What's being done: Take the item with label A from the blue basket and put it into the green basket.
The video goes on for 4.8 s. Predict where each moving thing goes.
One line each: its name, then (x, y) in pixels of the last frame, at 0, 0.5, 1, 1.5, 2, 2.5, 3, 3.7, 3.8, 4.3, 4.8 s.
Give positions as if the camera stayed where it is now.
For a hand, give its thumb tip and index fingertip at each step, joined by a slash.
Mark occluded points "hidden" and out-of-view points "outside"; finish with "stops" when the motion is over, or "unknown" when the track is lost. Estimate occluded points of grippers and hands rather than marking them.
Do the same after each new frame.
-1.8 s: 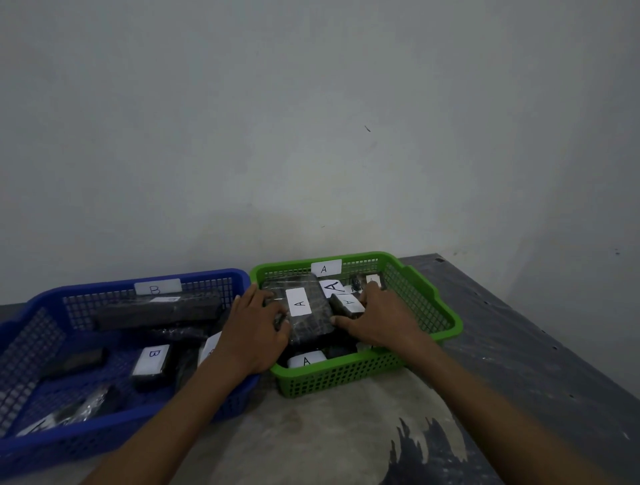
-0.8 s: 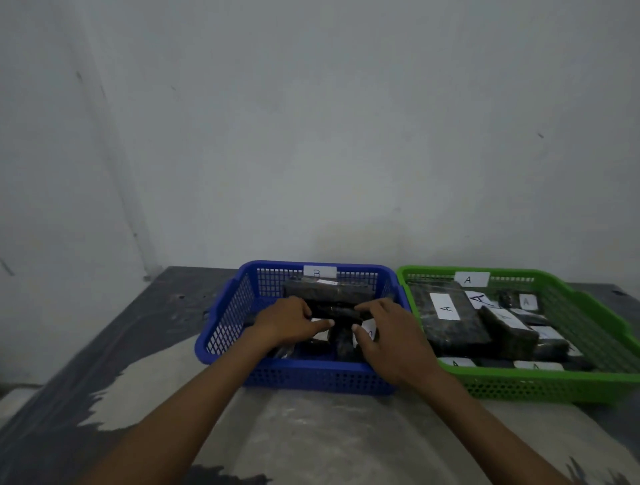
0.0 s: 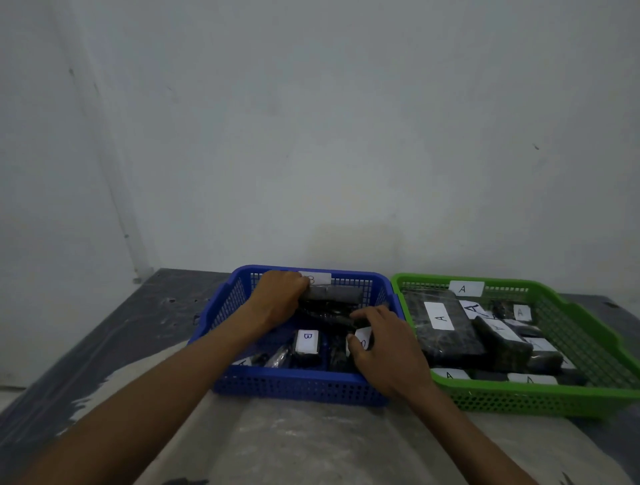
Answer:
small slim black packet labeled A: (250, 361) (250, 361) (250, 361) (250, 361) (250, 361) (250, 361) (256, 359) (290, 298) (309, 296) (420, 303) (607, 336)
large black box labeled B: (325, 294) (269, 288) (274, 290) (274, 287) (281, 288) (284, 312) (264, 312) stops
shiny plastic-wrapped black package labeled B: (330, 316) (333, 313) (331, 311) (324, 272) (344, 262) (324, 284) (309, 307) (306, 305) stops
left hand: (293, 290)/(300, 284) (236, 305)/(241, 290) (237, 306)/(241, 292) (237, 305)/(242, 287) (243, 311)/(251, 291) (258, 321)/(263, 303) (247, 364)/(256, 350) (302, 310)/(305, 268) (316, 311)/(323, 269) (409, 290)/(414, 273) (487, 341)/(473, 315)
right hand: (347, 332)/(351, 313) (346, 326)/(349, 299) (325, 326)/(334, 302) (338, 294)/(333, 259) (349, 288)/(360, 252) (327, 306)/(336, 278) (325, 321)/(327, 294) (311, 290)/(308, 281) (330, 292)/(325, 287) (430, 311)/(425, 302) (605, 342)/(611, 332)

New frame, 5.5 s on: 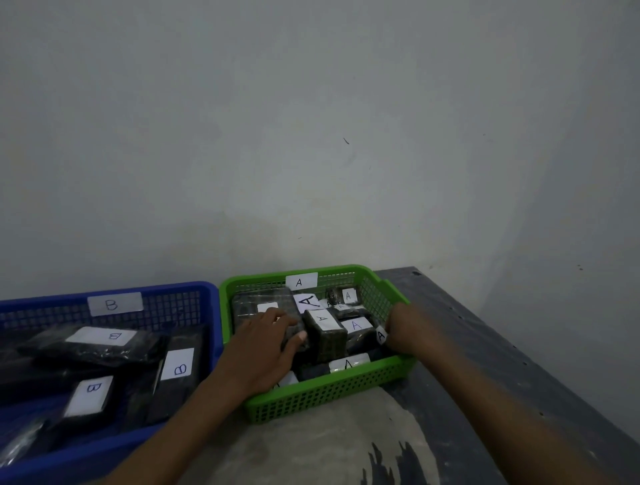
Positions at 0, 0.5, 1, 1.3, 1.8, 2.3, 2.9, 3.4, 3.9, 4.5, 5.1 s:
small plastic-wrapped packet with wide A label: (22, 442) (22, 442) (22, 442) (22, 442) (22, 442) (22, 414) (87, 368) (96, 377) (110, 371) (289, 328) (376, 329)
left hand: (302, 329)/(298, 320) (303, 329)/(300, 318) (303, 328)/(300, 318) (301, 322)/(302, 316) (36, 392)/(27, 381) (22, 413)/(23, 405) (77, 379)/(78, 347) (80, 406)/(99, 359) (89, 374)/(87, 328) (285, 321)/(277, 307) (381, 314)/(373, 310)
right hand: (385, 335)/(393, 333) (383, 335)/(390, 330) (391, 330)/(392, 321) (369, 317)/(357, 299) (136, 373)/(136, 339) (111, 387)/(123, 352) (102, 385)/(105, 363) (137, 375)/(120, 359) (154, 369)/(127, 360) (302, 319)/(307, 306) (413, 317)/(401, 302)

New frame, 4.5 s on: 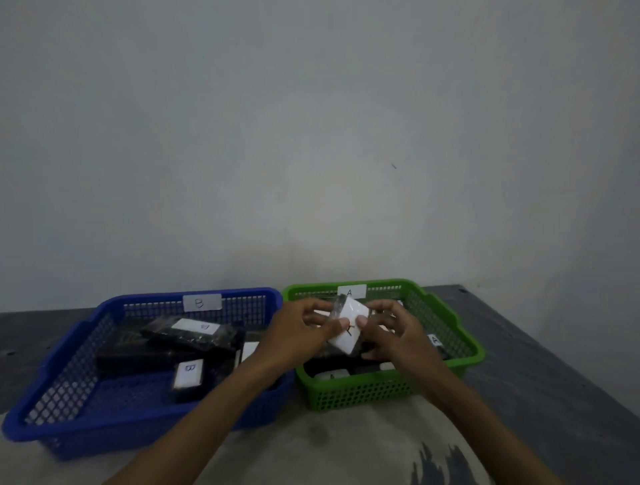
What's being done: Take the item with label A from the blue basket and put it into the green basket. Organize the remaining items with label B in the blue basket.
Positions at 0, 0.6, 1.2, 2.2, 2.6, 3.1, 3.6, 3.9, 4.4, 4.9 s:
small plastic-wrapped packet with wide A label: (348, 325) (423, 337) (437, 358) stops
small black box labeled B: (188, 378) (188, 378) (188, 378) (188, 378) (192, 374) (157, 366) (140, 382) (128, 391) stops
flat wide black package labeled B: (226, 373) (226, 373) (226, 373) (226, 373) (226, 373) (226, 373) (226, 373) (225, 374) (223, 355) (195, 348)
left hand: (346, 318)/(338, 306) (428, 322)/(420, 318) (443, 344)/(438, 340) (162, 368)/(163, 359) (198, 385)/(201, 349) (172, 383)/(174, 351) (199, 375)/(192, 369) (231, 375)/(212, 392) (218, 354)/(218, 363) (171, 330)/(173, 343)
right hand: (360, 317)/(364, 306) (460, 327)/(448, 312) (457, 330)/(442, 314) (226, 347)/(228, 322) (241, 345)/(229, 327) (239, 346)/(228, 325) (240, 345)/(231, 319) (244, 344)/(237, 314) (245, 338)/(238, 314) (246, 337)/(240, 316)

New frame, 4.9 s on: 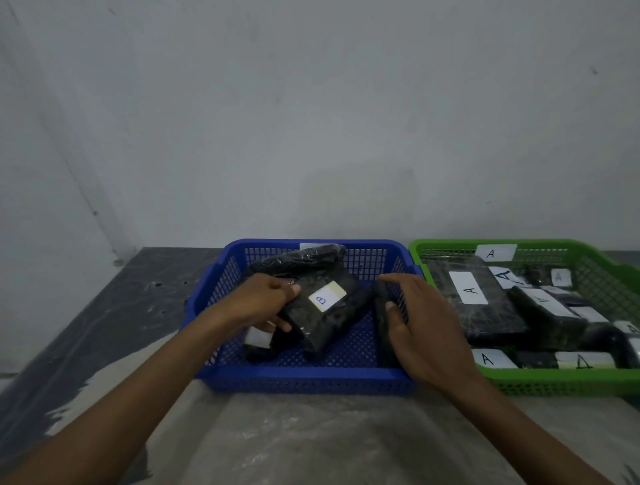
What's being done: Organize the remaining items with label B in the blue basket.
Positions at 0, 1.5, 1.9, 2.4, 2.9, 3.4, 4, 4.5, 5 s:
shiny plastic-wrapped black package labeled B: (298, 260) (298, 260) (315, 259) (283, 223) (276, 239) (288, 254) (278, 265) stops
flat wide black package labeled B: (323, 303) (347, 306) (340, 297) (315, 271) (267, 285) (280, 287) (303, 285) (303, 285) hidden
long narrow black box labeled B: (385, 320) hidden hidden hidden (385, 335) (385, 335) (385, 335) (387, 322) (331, 290)
left hand: (299, 282)/(301, 296) (312, 301)/(330, 302) (292, 276)/(293, 237) (262, 240)/(261, 216) (254, 260)/(251, 233) (265, 269)/(263, 244) (316, 289)/(321, 268) (408, 347)/(391, 358) (315, 307)/(318, 304)
right hand: (387, 301)/(378, 276) (353, 334)/(350, 285) (358, 322)/(344, 282) (369, 279)/(350, 261) (333, 280)/(311, 274) (340, 274)/(320, 263) (392, 279)/(378, 260) (391, 268)/(380, 263) (380, 293)/(370, 244)

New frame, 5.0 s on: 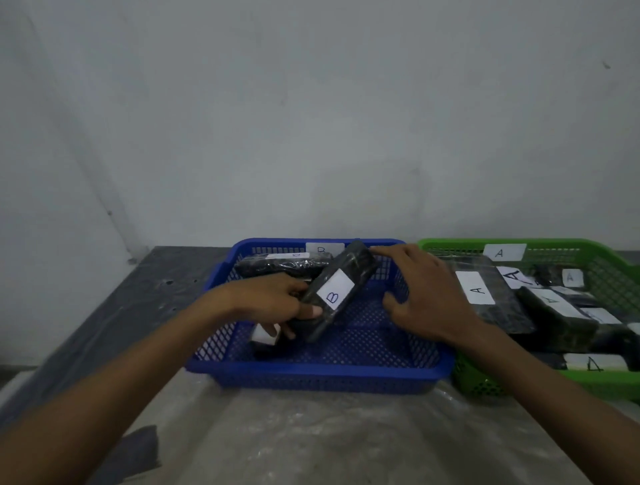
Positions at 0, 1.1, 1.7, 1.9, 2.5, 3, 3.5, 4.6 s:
shiny plastic-wrapped black package labeled B: (283, 264) (287, 267) (303, 267) (306, 267) (317, 251) (347, 324) stops
small black box labeled B: (265, 337) (265, 337) (265, 337) (265, 337) (265, 337) (267, 336) (270, 334) (290, 298)
flat wide black package labeled B: hidden (292, 292) (305, 290) (310, 290) (321, 282) (358, 357) hidden hidden
long narrow black box labeled B: (335, 289) (360, 245) (366, 232) (347, 245) (344, 224) (351, 291) (372, 285) (379, 278)
left hand: (319, 306)/(323, 302) (274, 288)/(253, 273) (305, 258)/(276, 266) (303, 265)/(281, 269) (306, 249)/(285, 247) (316, 323)/(308, 323) (288, 346)/(282, 310) (306, 326)/(317, 283)
right hand: (384, 292)/(374, 243) (406, 242)/(401, 239) (401, 241)/(400, 243) (374, 255)/(366, 259) (380, 228)/(366, 241) (396, 272)/(392, 290) (407, 251)/(400, 262) (390, 253)/(395, 249)

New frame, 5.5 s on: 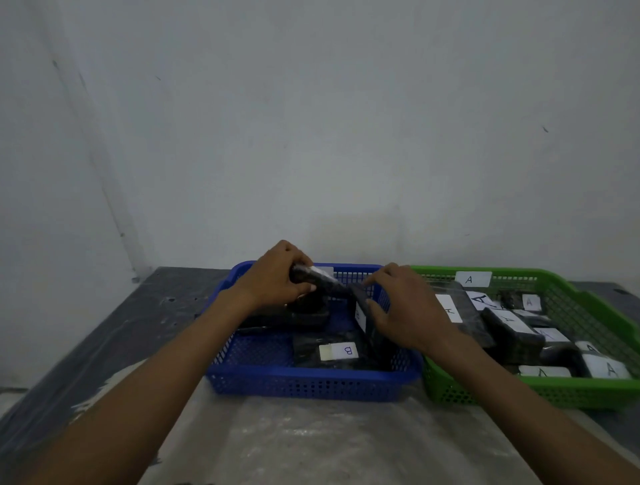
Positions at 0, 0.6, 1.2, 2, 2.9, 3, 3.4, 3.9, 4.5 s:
shiny plastic-wrapped black package labeled B: (318, 278) (317, 282) (307, 283) (293, 281) (354, 295) (348, 295) (343, 317) (350, 325) (349, 321)
flat wide black package labeled B: (335, 352) (327, 352) (263, 349) (249, 355) stops
left hand: (314, 286)/(313, 263) (302, 289)/(300, 261) (286, 282)/(287, 264) (255, 280)/(262, 261) (360, 301)/(356, 301) (355, 305)/(344, 292) (345, 327)/(331, 323) (354, 331)/(338, 322) (323, 300)/(310, 279)
right hand: (366, 295)/(363, 282) (340, 363)/(320, 325) (275, 363)/(267, 332) (314, 308)/(319, 262) (347, 320)/(360, 290) (352, 320)/(353, 293) (377, 331)/(376, 310) (376, 355)/(376, 321) (359, 357)/(367, 306)

